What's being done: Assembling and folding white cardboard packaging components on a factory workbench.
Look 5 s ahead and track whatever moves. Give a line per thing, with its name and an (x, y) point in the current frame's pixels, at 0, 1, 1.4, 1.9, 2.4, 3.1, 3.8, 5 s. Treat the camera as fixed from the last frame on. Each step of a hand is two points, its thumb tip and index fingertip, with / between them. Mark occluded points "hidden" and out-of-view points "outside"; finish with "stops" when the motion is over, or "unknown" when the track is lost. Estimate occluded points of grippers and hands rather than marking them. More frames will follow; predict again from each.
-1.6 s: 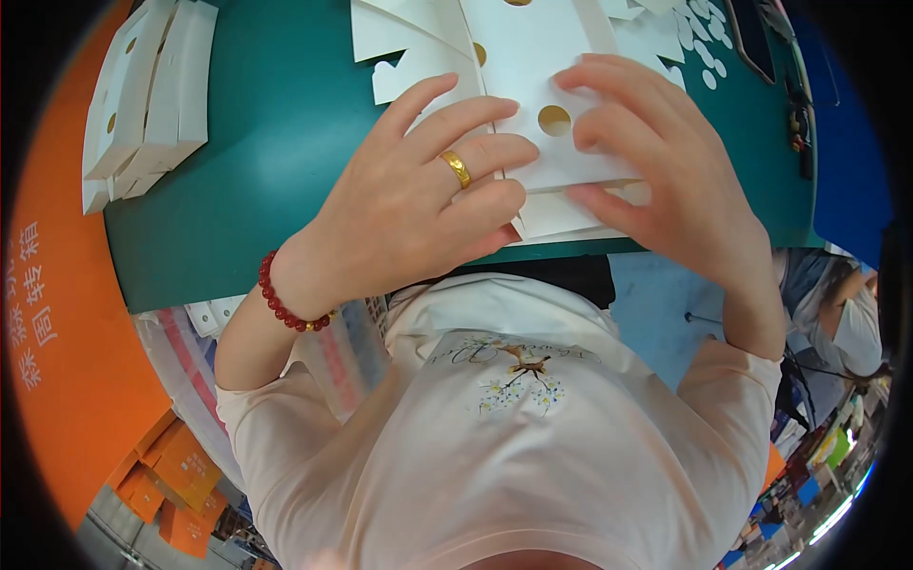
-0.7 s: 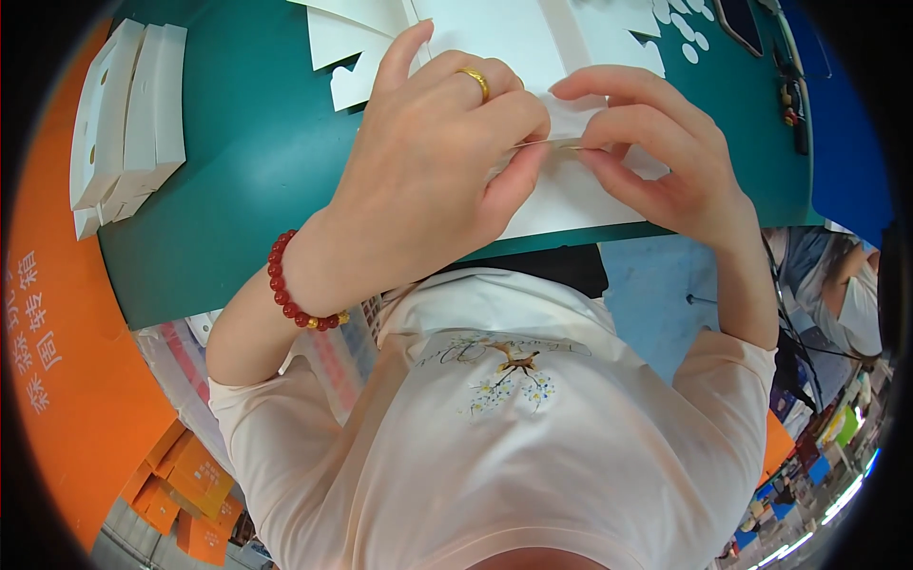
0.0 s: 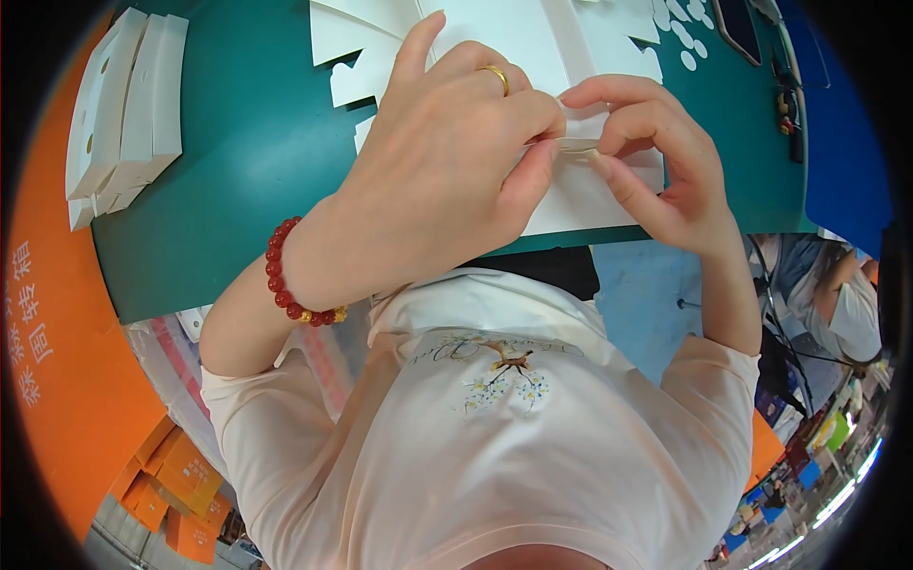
white cardboard box with round holes: (514, 31) (511, 30) (502, 52) (487, 47) (483, 50) (463, 51) (464, 54) (469, 43)
left hand: (541, 148)/(555, 143) (532, 146)/(555, 145) (454, 181)/(469, 163) (467, 160)/(478, 147) (462, 164)/(483, 161) (459, 163)/(462, 157) (446, 163)/(455, 157) (441, 153)/(462, 133)
right hand: (598, 164)/(607, 158) (577, 145)/(581, 145) (571, 159)/(569, 144) (511, 155)/(517, 150) (526, 163)/(532, 162) (524, 159)/(522, 156) (522, 155)/(513, 149) (542, 147)/(516, 119)

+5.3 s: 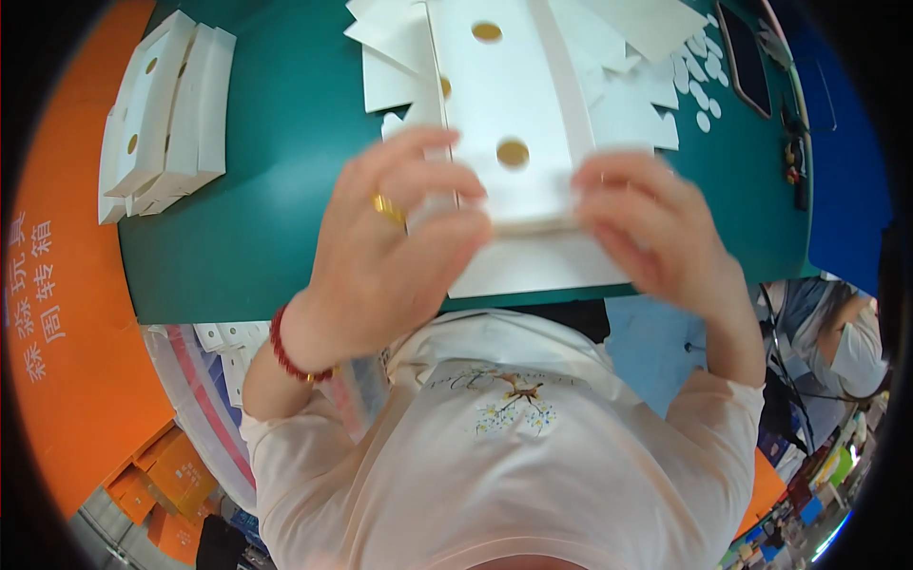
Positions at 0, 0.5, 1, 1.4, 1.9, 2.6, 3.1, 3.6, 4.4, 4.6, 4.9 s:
white cardboard box with round holes: (505, 100) (485, 143) (516, 135) (484, 120) (126, 146) (145, 105) stops
white die-cut cardboard box blank: (606, 28) (606, 28) (606, 28) (606, 28) (606, 28) outside (509, 41) (498, 120) (508, 134) stops
left hand: (468, 213)/(470, 206) (484, 288)/(471, 284) (535, 282)/(483, 268) (530, 259)/(495, 233) (173, 256)/(142, 285) (210, 161)/(193, 147) (439, 155)/(463, 130) (488, 234)/(500, 213) (525, 263)/(510, 237) (521, 257)/(511, 237) (503, 263)/(508, 236)
right hand: (592, 220)/(582, 208) (562, 289)/(570, 270) (565, 168)/(609, 196) (562, 181)/(583, 217) (579, 178)/(589, 207) (549, 130)/(580, 126) (563, 167)/(564, 157) (597, 209)/(591, 124) (573, 185)/(573, 120) (566, 157)/(564, 72) (571, 175)/(540, 86)

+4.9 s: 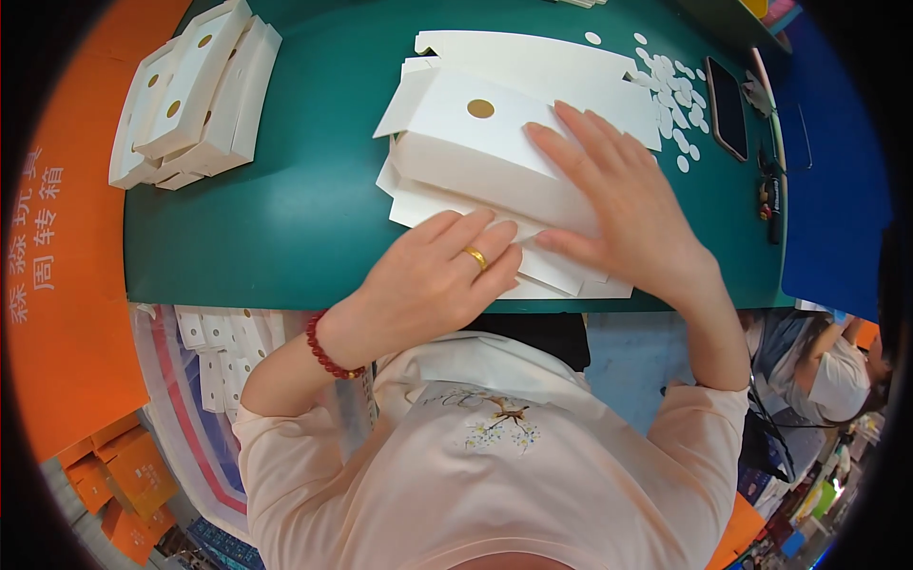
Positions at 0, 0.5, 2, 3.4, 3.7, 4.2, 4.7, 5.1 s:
white die-cut cardboard box blank: (511, 164) (527, 144) (542, 164) (527, 176) (531, 174) (536, 178) (544, 172) (548, 178)
left hand: (497, 278)/(505, 251) (531, 256)/(536, 232) (475, 201)/(506, 183) (481, 233)/(503, 223) (482, 239)/(502, 219) (483, 238)/(507, 223) (491, 204)/(511, 191) (491, 211)/(507, 201)
right hand: (562, 206)/(545, 126) (619, 280)/(636, 249) (599, 186)/(602, 100) (560, 217)/(542, 134) (547, 219)/(525, 153) (554, 217)/(537, 142) (539, 176)/(541, 85) (570, 148)/(563, 119)

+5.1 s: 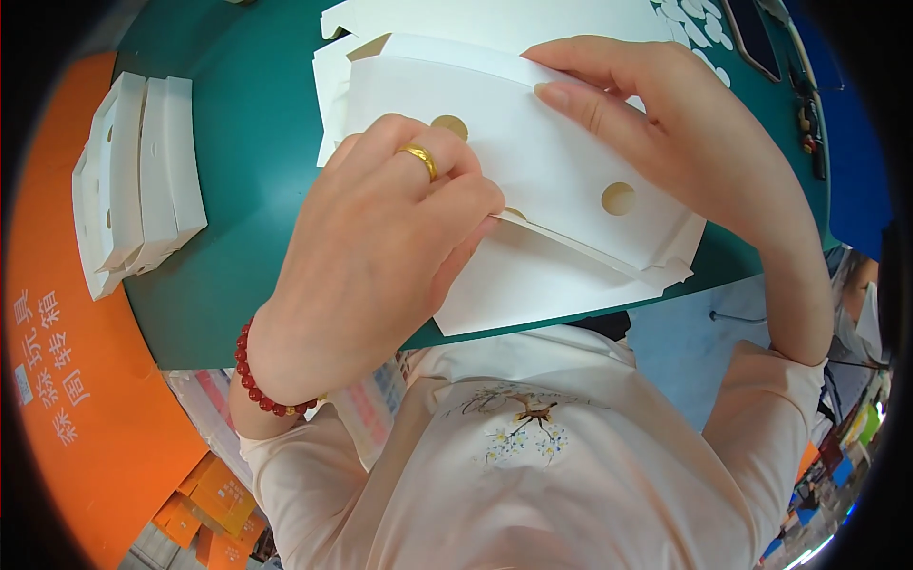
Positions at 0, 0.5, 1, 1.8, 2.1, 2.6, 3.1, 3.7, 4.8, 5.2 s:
white die-cut cardboard box blank: (531, 157) (525, 153) (472, 106) (512, 144) (500, 148) (517, 150) (522, 148) (616, 123) (542, 121) (536, 104)
left hand: (465, 217)/(481, 204) (444, 210)/(474, 176) (505, 206)/(489, 185) (447, 112)/(498, 45) (476, 101)/(545, 24) (523, 74)/outside (549, 71)/(560, 13) (499, 9)/(488, 22) (478, 315)/(554, 285) (518, 300)/(508, 300)
right hand: (553, 105)/(534, 63) (589, 105)/(577, 71) (570, 149)/(562, 118) (617, 56)/(612, 19) (621, 64)/(616, 8) (645, 77)/(637, 40) (638, 65)/(638, 43) (586, 15)/outside (607, 253)/(574, 215) (606, 240)/(574, 201)

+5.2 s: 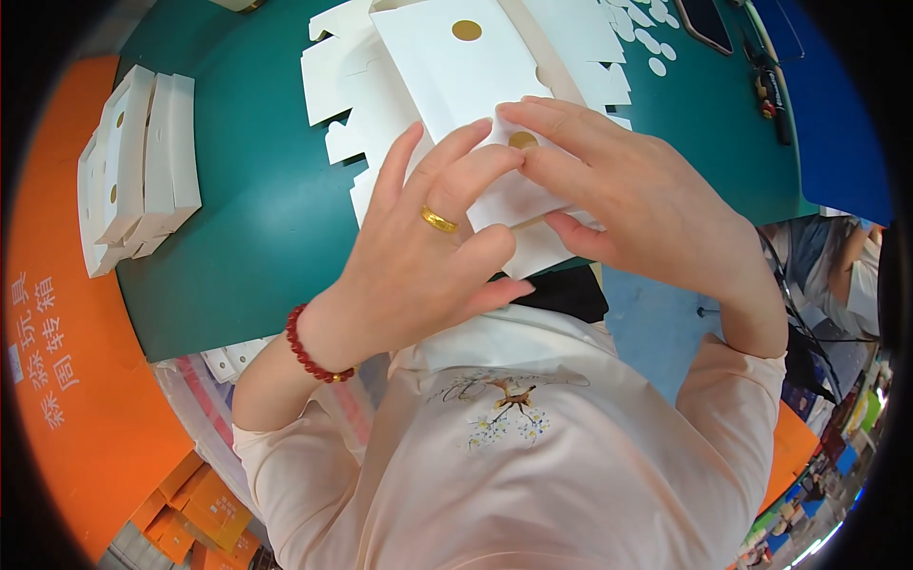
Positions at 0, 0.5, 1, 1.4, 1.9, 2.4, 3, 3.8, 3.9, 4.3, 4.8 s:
left hand: (487, 268)/(474, 260) (502, 266)/(476, 255) (479, 260)/(489, 252) (470, 262)/(492, 230) (435, 236)/(479, 236) (452, 243)/(501, 224) (490, 232)/(525, 219) (507, 259)/(527, 219) (500, 252)/(522, 216) (495, 236)/(503, 224) (502, 225)/(505, 207)
right hand: (567, 208)/(529, 167) (601, 242)/(582, 199) (587, 230)/(589, 199) (575, 230)/(576, 191) (570, 219)/(565, 183) (597, 229)/(583, 190) (619, 228)/(581, 189) (590, 205)/(587, 180) (586, 206)/(582, 182) (592, 206)/(578, 176) (612, 210)/(602, 194)

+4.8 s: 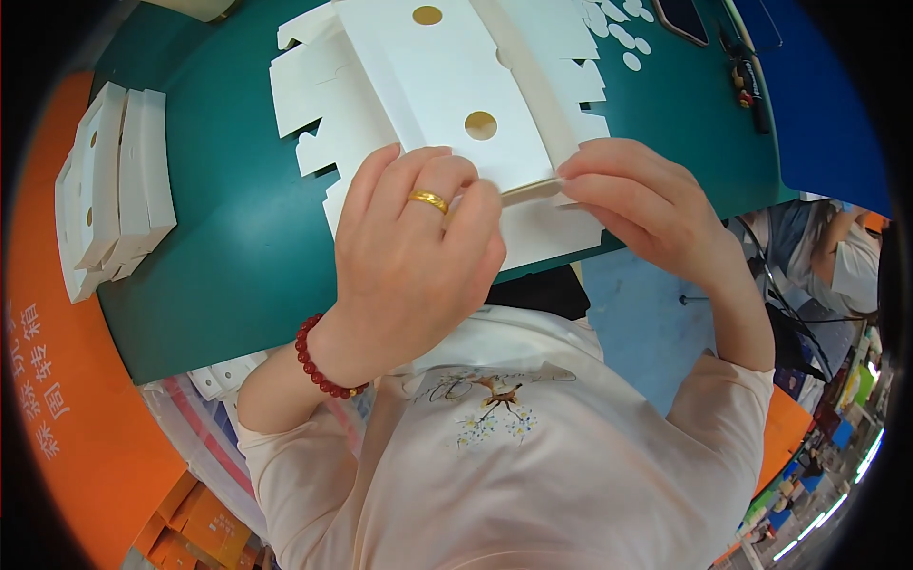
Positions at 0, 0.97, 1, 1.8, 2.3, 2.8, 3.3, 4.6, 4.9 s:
left hand: (475, 225)/(476, 206) (465, 163)/(472, 154) (469, 160)/(476, 151) (481, 158)/(483, 155) (424, 186)/(432, 160) (422, 170)/(434, 155) (409, 160)/(426, 150) (410, 161)/(421, 151) (426, 164)/(431, 162)
right hand: (587, 203)/(576, 187) (545, 166)/(540, 149) (545, 167)/(540, 151) (547, 149)/(544, 137) (533, 155)/(517, 149) (493, 164)/(486, 148) (495, 157)/(486, 153) (488, 160)/(469, 151) (494, 157)/(480, 149)

